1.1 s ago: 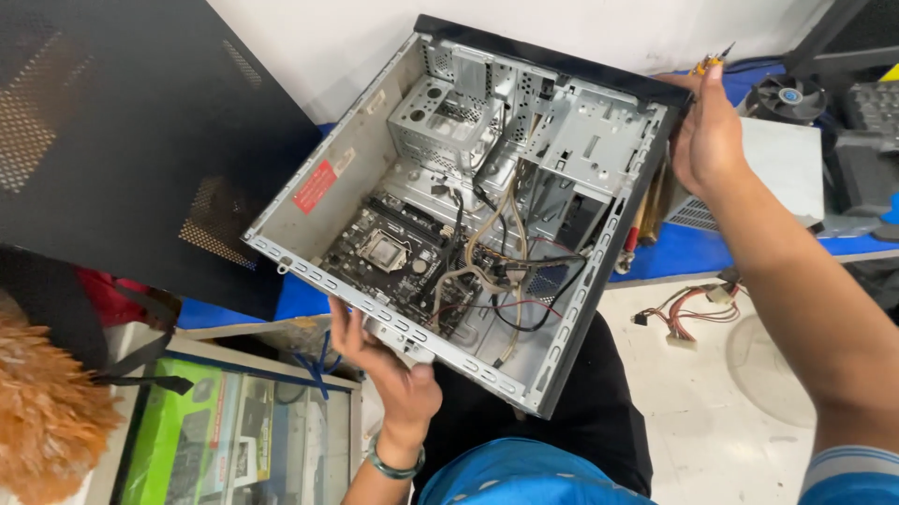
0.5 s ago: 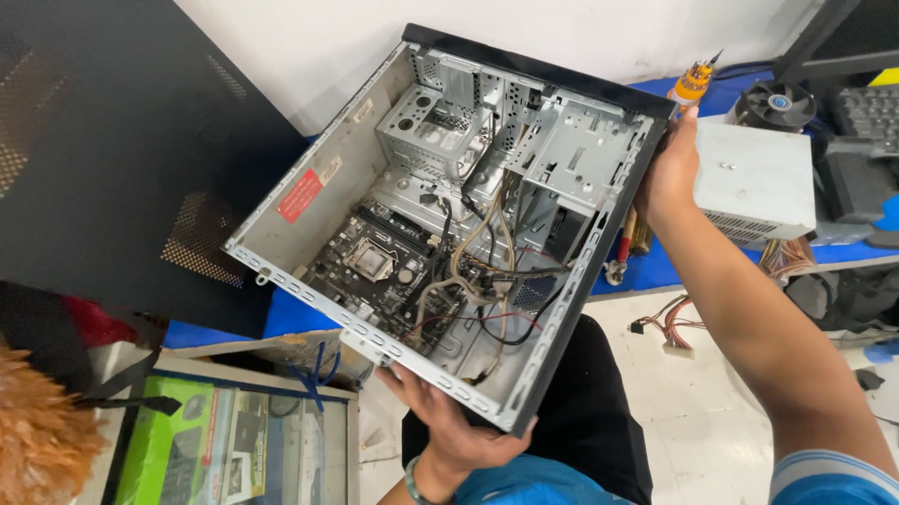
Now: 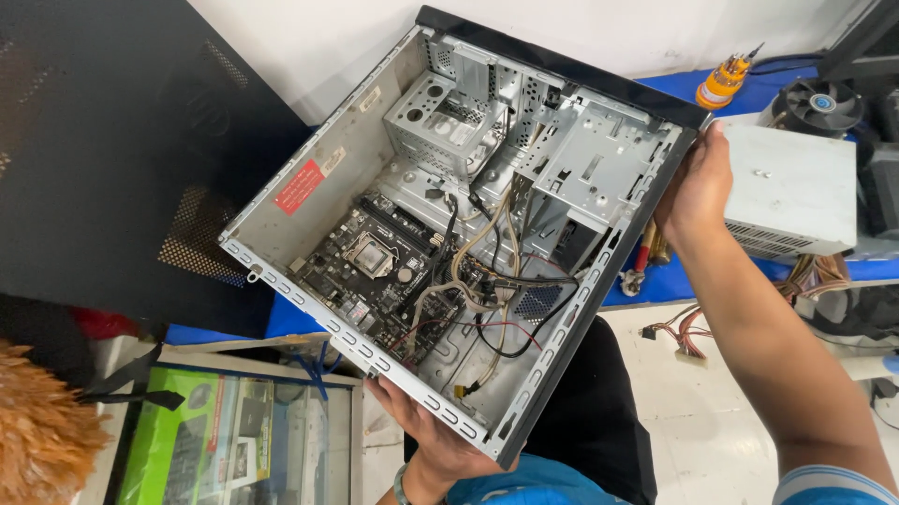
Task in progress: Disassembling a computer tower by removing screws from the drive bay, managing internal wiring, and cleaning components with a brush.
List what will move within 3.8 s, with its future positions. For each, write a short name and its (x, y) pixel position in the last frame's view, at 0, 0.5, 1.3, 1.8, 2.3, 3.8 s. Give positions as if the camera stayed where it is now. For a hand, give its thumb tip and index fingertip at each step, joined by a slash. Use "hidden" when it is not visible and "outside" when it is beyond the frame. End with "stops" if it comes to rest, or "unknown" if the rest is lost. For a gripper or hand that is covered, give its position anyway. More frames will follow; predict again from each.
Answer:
open computer tower case: (464, 231) (469, 231) (454, 229) (476, 242) (435, 230) (457, 238)
wooden-handled cleaning brush: (657, 244) hidden hidden hidden hidden (659, 299)
left hand: (517, 442)/(420, 402) (362, 424)/(338, 330) (337, 327)/(313, 311) (339, 343)/(309, 320) (300, 344)/(341, 292) (530, 216)/(566, 187)
right hand: (718, 124)/(675, 105) (741, 118)/(689, 97) (737, 131)/(713, 134) (735, 162)/(733, 171) (640, 269)/(666, 254) (661, 349)/(664, 340)

